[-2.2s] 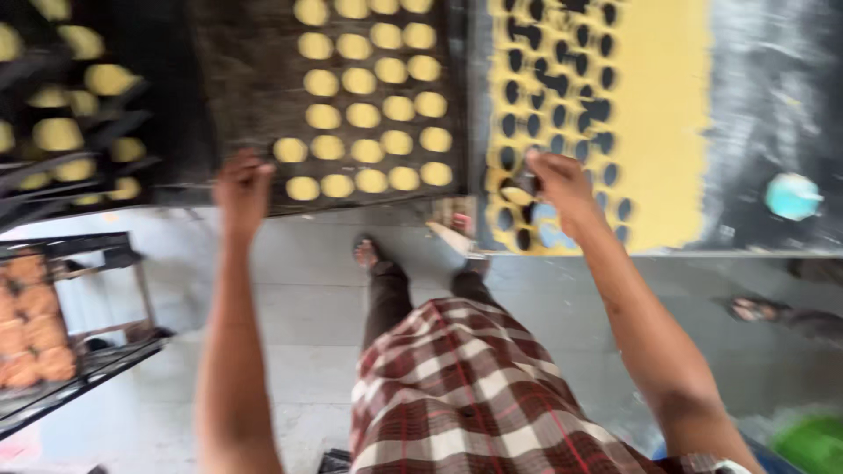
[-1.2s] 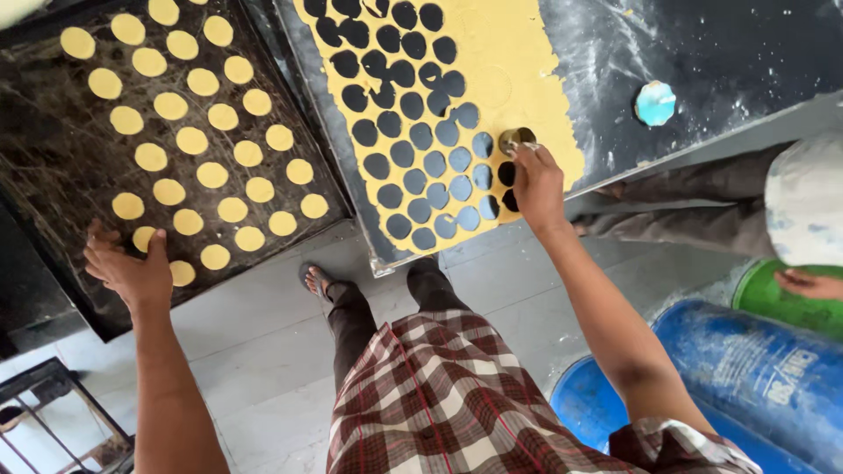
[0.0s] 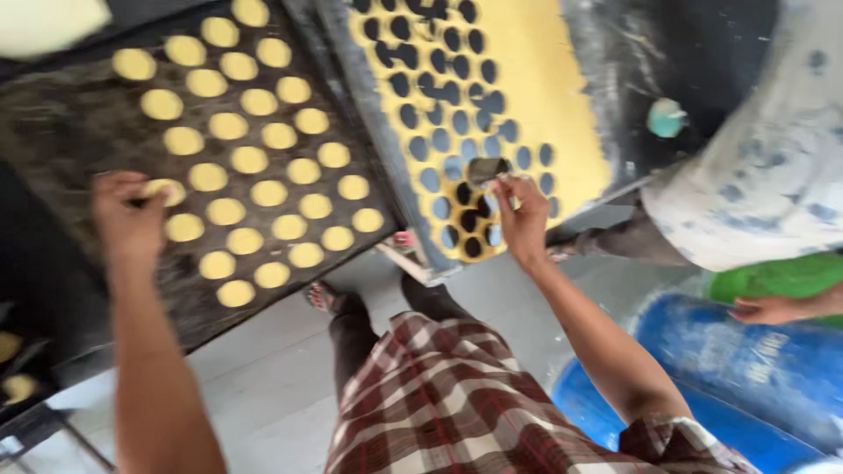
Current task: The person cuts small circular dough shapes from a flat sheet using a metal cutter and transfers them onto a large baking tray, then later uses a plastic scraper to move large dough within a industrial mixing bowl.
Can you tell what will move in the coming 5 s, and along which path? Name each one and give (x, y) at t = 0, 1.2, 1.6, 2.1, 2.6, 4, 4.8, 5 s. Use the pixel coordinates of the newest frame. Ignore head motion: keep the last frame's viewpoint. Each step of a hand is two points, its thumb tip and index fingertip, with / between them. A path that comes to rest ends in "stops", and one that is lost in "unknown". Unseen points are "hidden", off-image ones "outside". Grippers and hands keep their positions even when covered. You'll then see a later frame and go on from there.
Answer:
metal cylindrical dough cutter: (487, 170) (226, 120) (547, 103) (457, 113) hidden (118, 42) (518, 43) (470, 57)
small round dough disc: (163, 192) (186, 182) stops
small round dough disc: hidden (146, 159) (155, 146) (169, 144) stops
small round dough disc: hidden hidden hidden (453, 127) hidden (150, 111) stops
left hand: (168, 193)/(147, 183) (166, 166)/(145, 154) (149, 168)/(103, 141) (147, 202)/(109, 183) (162, 134)/(146, 141) (135, 118)/(99, 106) (194, 234)/(165, 227) (218, 297)/(196, 292)
right hand: (495, 180)/(497, 176) (251, 119)/(264, 127) (545, 125)/(544, 122) (458, 79)/(472, 105) unknown

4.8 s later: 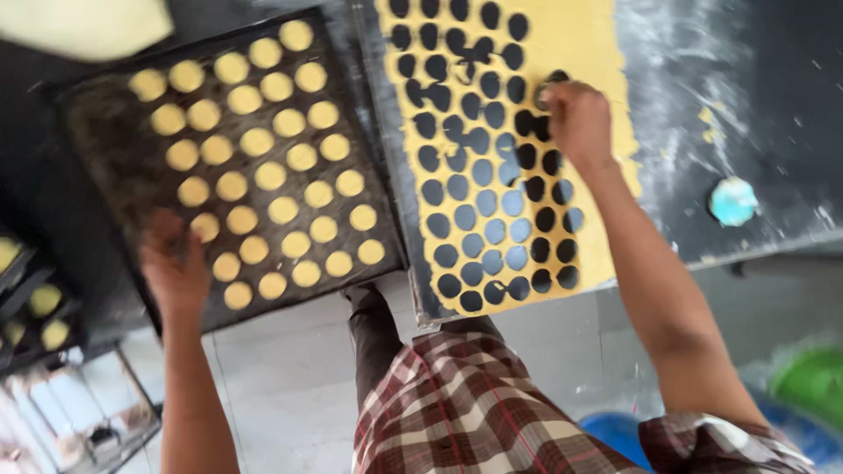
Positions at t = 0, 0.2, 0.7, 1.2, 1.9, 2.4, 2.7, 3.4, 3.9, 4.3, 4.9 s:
metal cylindrical dough cutter: (551, 90) (494, 97) (196, 265) (577, 92) (370, 154) (245, 207) (481, 149) (503, 45) (195, 241) (553, 59) outside
small round dough disc: hidden hidden hidden hidden (363, 167) (162, 311) hidden hidden hidden hidden hidden
small round dough disc: hidden hidden hidden hidden hidden hidden hidden (500, 56) (186, 267) (204, 264) (221, 261)
left hand: (194, 230)/(169, 219) (209, 289)/(190, 281) (227, 289)/(205, 273) (236, 299)/(222, 283) (199, 319)/(158, 311) (218, 309)/(181, 285) (242, 302)/(223, 280) (218, 306)/(184, 287) (219, 281)/(155, 243) (227, 272)/(164, 232) (202, 314)/(130, 297)
right hand: (555, 91)/(548, 89) (488, 69)/(503, 91) (210, 254)/(210, 253) (582, 95)/(578, 106) (367, 126)/(374, 139) (252, 203)/(269, 204) (494, 144)/(496, 148) (504, 13)/(514, 34) (182, 241)/(203, 239) (551, 61)/(554, 72) outside

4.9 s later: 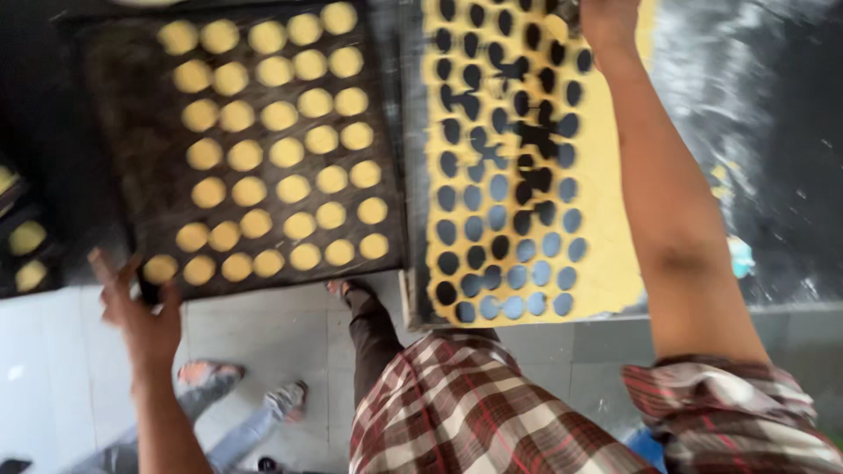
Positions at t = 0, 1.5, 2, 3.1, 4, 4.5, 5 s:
metal cylindrical dough cutter: (569, 13) hidden (181, 169) outside (302, 128) (643, 33) (565, 4)
left hand: (174, 287)/(101, 258) (172, 289)/(125, 272) (202, 217)/(124, 171) (181, 280)/(124, 253) (197, 220)/(140, 171) (165, 227)/(69, 200) (188, 265)/(160, 243)

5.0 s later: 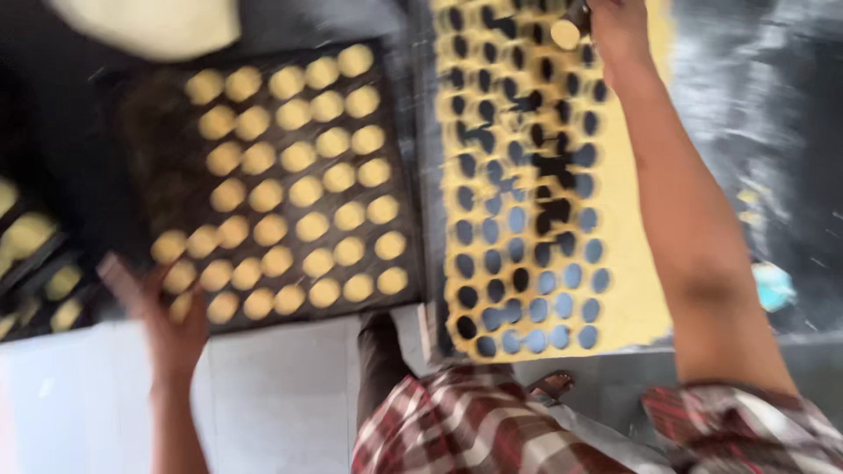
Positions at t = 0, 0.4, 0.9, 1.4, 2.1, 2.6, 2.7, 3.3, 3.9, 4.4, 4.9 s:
metal cylindrical dough cutter: (573, 24) (196, 191) (586, 112) (639, 40) (198, 144) (626, 343) (651, 355) (604, 296) (250, 119) (619, 346) (635, 287)
left hand: (202, 289)/(175, 268) (215, 228)/(132, 187) (228, 211)/(152, 154) (206, 251)/(106, 234) (214, 218)/(139, 174) (210, 226)/(171, 211) (236, 245)/(192, 226) (234, 296)/(163, 286) (229, 163)/(210, 136) (207, 157)/(199, 147) (194, 245)/(144, 240)
right hand: outside (192, 173)/(202, 178) (595, 122)/(592, 123) (664, 14)/(659, 19) (211, 139)/(227, 154) (631, 363)/(638, 355) (652, 376)/(656, 366) (623, 274)/(612, 288) (264, 112)/(273, 122) (619, 361)/(623, 359) (646, 288)/(646, 280)

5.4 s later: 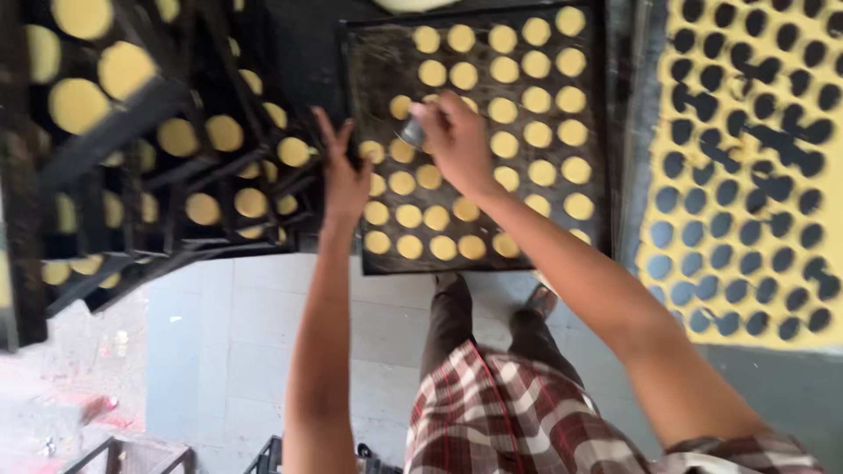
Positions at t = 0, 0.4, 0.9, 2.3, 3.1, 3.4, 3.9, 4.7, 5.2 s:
metal cylindrical dough cutter: (415, 130) (533, 192) outside (764, 270) (737, 205) (400, 86) (675, 208) (763, 191) (392, 48)
left hand: (371, 158)/(314, 112) (371, 132)/(368, 102) (386, 164)/(353, 127) (383, 81)/(377, 63) (378, 151)/(345, 110) (379, 126)/(331, 68) (381, 112)/(368, 85) (376, 179)/(359, 157) (374, 101)/(316, 51)
right hand: (423, 118)/(434, 129) (552, 192)/(550, 204) outside (767, 287)/(766, 288) (766, 178)/(752, 199) (410, 72)/(409, 81) (693, 217)/(682, 220) (795, 166)/(778, 187) (389, 27)/(401, 42)

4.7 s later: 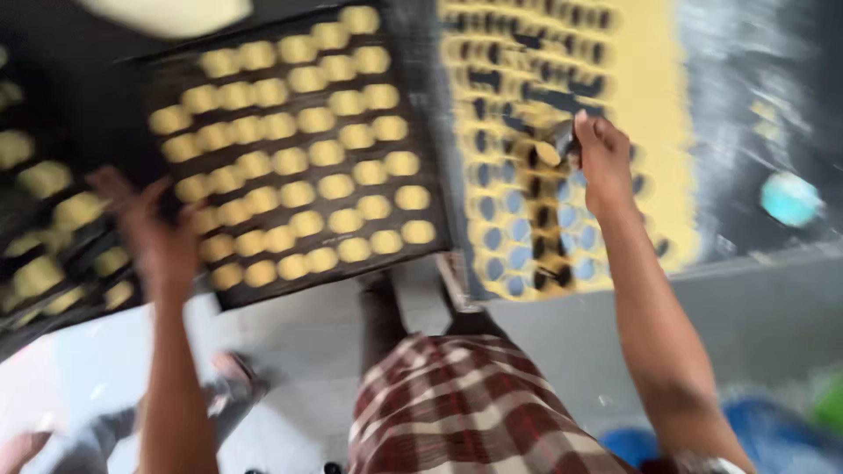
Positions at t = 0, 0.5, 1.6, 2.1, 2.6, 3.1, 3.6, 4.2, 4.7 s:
metal cylindrical dough cutter: (558, 144) (159, 73) (626, 119) (197, 67) (433, 176) (492, 179) (638, 266) outside hidden
dark square baking tray: (290, 158) (290, 158) (290, 158) (303, 161) (309, 157) (328, 168) (279, 189) outside outside
left hand: (193, 209)/(163, 192) (179, 128)/(79, 90) (227, 237)/(151, 211) (246, 284)/(209, 278) (235, 262)/(226, 255) (233, 259)/(237, 250) outside outside outside
right hand: (575, 116)/(569, 137) (143, 52)/(168, 64) (655, 86)/(651, 108) (200, 59)/(215, 69) (447, 164)/(450, 167) (502, 162)/(494, 161) (663, 286)/(638, 258) outside outside

